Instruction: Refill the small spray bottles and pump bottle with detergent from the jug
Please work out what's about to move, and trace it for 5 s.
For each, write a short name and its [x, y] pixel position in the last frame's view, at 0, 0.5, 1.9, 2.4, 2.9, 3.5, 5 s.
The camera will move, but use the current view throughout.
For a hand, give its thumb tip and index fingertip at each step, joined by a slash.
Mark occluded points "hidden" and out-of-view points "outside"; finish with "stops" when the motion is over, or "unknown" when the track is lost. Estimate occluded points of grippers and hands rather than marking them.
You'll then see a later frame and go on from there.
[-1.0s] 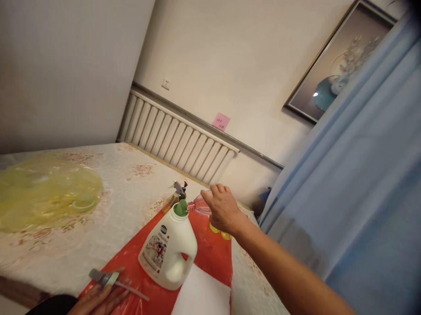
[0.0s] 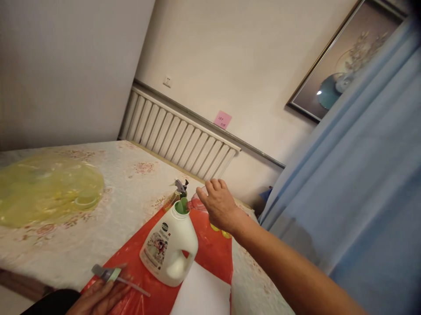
pink spray bottle: [200, 203] [197, 203] [215, 268] [218, 295] [213, 303] outside outside
grey spray head with green collar: [107, 274] [108, 273] [155, 244] [182, 239] [195, 250] [208, 260] [217, 260]
left hand: [114, 278]/[119, 263] [118, 280]/[121, 268] [170, 250]/[172, 235] [199, 251]/[194, 234] unknown
right hand: [209, 208]/[200, 192] [205, 206]/[197, 192] [210, 273]/[216, 246] [215, 309]/[220, 268] outside/[213, 273] outside/[209, 274] outside/[213, 276]

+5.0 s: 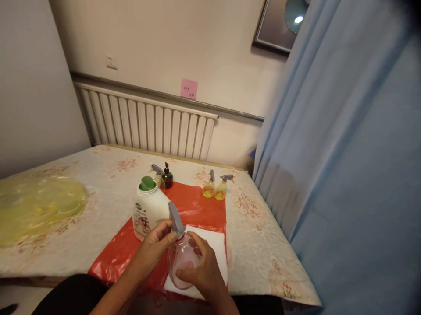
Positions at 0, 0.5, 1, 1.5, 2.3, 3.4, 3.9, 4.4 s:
grey spray head with green collar: [176, 220] [178, 220] [177, 219] [179, 219] [182, 219] [184, 219] stops
left hand: [181, 231]/[181, 229] [177, 229]/[185, 224] [181, 231]/[183, 220] [180, 232]/[182, 216] [180, 230]/[184, 219] [182, 230]/[185, 221] [183, 229]/[186, 218] [182, 228]/[185, 218]

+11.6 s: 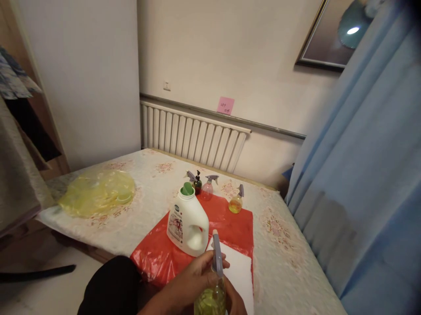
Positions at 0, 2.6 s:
grey spray head with pink collar: [217, 256] [214, 243]
left hand: [226, 280]/[226, 265] [224, 262]/[220, 253]
right hand: [204, 311]/[208, 269] outside/[219, 279]

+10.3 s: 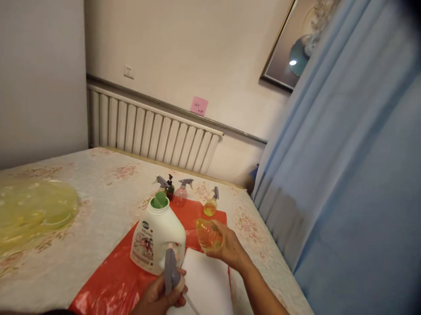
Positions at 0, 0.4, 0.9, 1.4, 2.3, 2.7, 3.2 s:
yellow spray bottle: [209, 236] [220, 268] [216, 283] [204, 295] [201, 299] [201, 303] [201, 305]
grey spray head with pink collar: hidden [156, 249] [166, 246] [173, 253] [184, 264] [182, 258] [189, 247]
right hand: [206, 251]/[205, 223] [222, 288]/[220, 250] [220, 309]/[216, 262] outside/[205, 270] outside/[201, 275] outside/[200, 275] outside/[198, 272]

